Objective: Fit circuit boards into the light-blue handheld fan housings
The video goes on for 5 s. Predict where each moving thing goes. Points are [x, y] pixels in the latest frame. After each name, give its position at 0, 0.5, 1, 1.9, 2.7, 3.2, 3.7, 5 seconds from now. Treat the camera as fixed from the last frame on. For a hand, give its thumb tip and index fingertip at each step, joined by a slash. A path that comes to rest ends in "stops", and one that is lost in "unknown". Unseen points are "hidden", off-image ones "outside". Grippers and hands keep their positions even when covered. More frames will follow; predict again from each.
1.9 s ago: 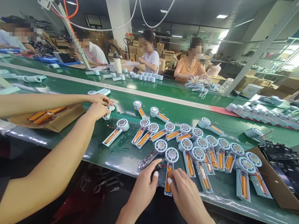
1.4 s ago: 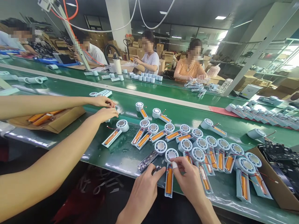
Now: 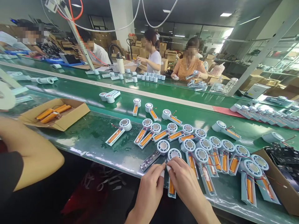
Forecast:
light-blue fan housing with orange battery: [173, 170] [173, 170] [173, 170] [171, 173] [171, 174] [168, 169] [168, 167] [170, 165]
narrow black circuit board: [160, 172] [160, 171] [178, 188] hidden [179, 186] [175, 181] [170, 176] [173, 177]
left hand: [159, 173]/[169, 165] [163, 171]/[169, 166] [163, 172]/[166, 166] [169, 169]/[172, 168] [171, 174]/[172, 163] [169, 169]/[167, 161] [168, 168]/[165, 159] [169, 160]/[172, 158]
right hand: [172, 166]/[166, 169] [171, 165]/[167, 167] [177, 173]/[174, 168] [185, 175]/[180, 180] [174, 172]/[177, 193] [176, 186]/[173, 170] [175, 191]/[171, 164] [174, 185]/[177, 163]

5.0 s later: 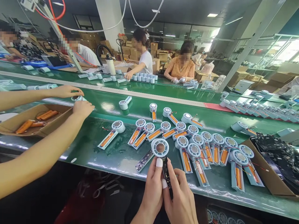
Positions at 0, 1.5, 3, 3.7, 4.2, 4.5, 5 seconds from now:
light-blue fan housing with orange battery: [163, 162] [170, 159] stops
narrow black circuit board: [166, 174] [172, 167] stops
left hand: [162, 157]/[165, 155] [148, 167]/[150, 159] [149, 166]/[151, 156] [150, 163]/[153, 155] stops
right hand: [168, 182]/[170, 161] [172, 182]/[172, 168] [170, 180]/[173, 163] [171, 177]/[170, 160] stops

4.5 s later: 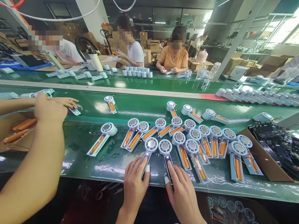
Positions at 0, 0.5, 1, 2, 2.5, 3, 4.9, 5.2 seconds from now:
light-blue fan with circuit board: [148, 155] [146, 155] [149, 160] [174, 115] stops
light-blue fan housing with orange battery: [168, 159] [166, 160] [164, 159] [182, 113] stops
narrow black circuit board: [169, 167] [167, 167] [165, 165] [185, 117] stops
light-blue fan housing with orange battery: [173, 111] [173, 111] [173, 111] [173, 111] [173, 111] [193, 105] [153, 167] [153, 167]
light-blue fan housing with orange battery: [192, 114] [192, 114] [192, 114] [192, 114] [206, 112] hidden [167, 157] [167, 157]
narrow black circuit board: hidden hidden hidden hidden hidden hidden [139, 173] [142, 166]
left hand: [145, 166]/[148, 158] [146, 166]/[148, 158] [141, 173]/[146, 155] unknown
right hand: [170, 178]/[168, 160] [169, 178]/[168, 160] [154, 176]/[162, 157] [170, 107]/[171, 104] [198, 117]/[198, 114] [185, 106]/[187, 103] [165, 170]/[158, 170] [159, 164]/[156, 158]

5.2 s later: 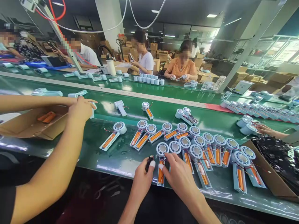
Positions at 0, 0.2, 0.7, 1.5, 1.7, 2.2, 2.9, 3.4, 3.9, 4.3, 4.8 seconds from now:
narrow black circuit board: [150, 164] [151, 160] [149, 162] [149, 167] [151, 167] [153, 166] [153, 169] [148, 169] [150, 169] [150, 169] [148, 172]
right hand: [165, 164]/[163, 159] [164, 165]/[159, 163] [163, 164]/[157, 164] [161, 164]/[156, 165] [160, 164]/[155, 165] [160, 164]/[157, 169] [159, 168]/[154, 170] [163, 162]/[161, 163] [160, 168]/[153, 169] [159, 164]/[155, 166] [159, 164]/[153, 165]

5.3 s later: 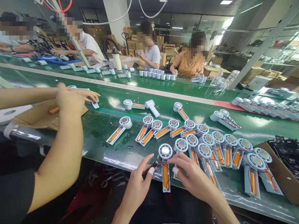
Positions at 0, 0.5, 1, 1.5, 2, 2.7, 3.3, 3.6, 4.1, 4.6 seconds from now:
light-blue fan housing with orange battery: [166, 166] [166, 166] [166, 166] [166, 166] [162, 169] [158, 172] [158, 170] [159, 168] [158, 171] [162, 171]
narrow black circuit board: [150, 168] [152, 169] [151, 168] hidden hidden [179, 185] [179, 184] [179, 183] [169, 188] [173, 182]
left hand: [153, 169]/[154, 156] [146, 176]/[161, 165] [151, 171]/[155, 163] [151, 171]/[159, 162] [155, 168]/[161, 160] [164, 166]/[163, 160] [166, 169]/[163, 159] [165, 165]/[162, 159] [162, 165]/[159, 161] [166, 169]/[163, 160]
right hand: [175, 168]/[164, 164] [163, 160]/[163, 158] [162, 162]/[158, 164] [163, 163]/[157, 164] [161, 160]/[158, 162] [169, 170]/[168, 168] unknown

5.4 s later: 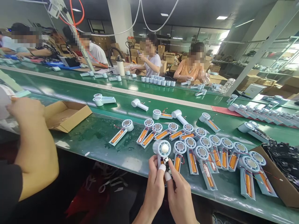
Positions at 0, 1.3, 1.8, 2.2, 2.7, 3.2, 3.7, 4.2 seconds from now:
light-blue fan housing with orange battery: [163, 162] [159, 151] stops
light-blue fan housing with orange battery: [178, 159] [178, 159] [178, 159] [178, 159] [178, 159] [178, 159] [179, 162] [181, 166]
narrow black circuit board: [170, 174] [156, 160] [155, 157] stops
narrow black circuit board: hidden hidden [291, 150] [178, 161] [166, 165] [164, 168] [164, 164] [165, 167]
left hand: [161, 164]/[160, 157] [156, 155]/[156, 152] unknown
right hand: [166, 176]/[166, 160] [227, 156]/[219, 153] [287, 143]/[287, 139] [181, 170]/[173, 161] [171, 177]/[162, 159] [182, 155]/[179, 155] [180, 154]/[177, 154] [180, 165]/[176, 156]

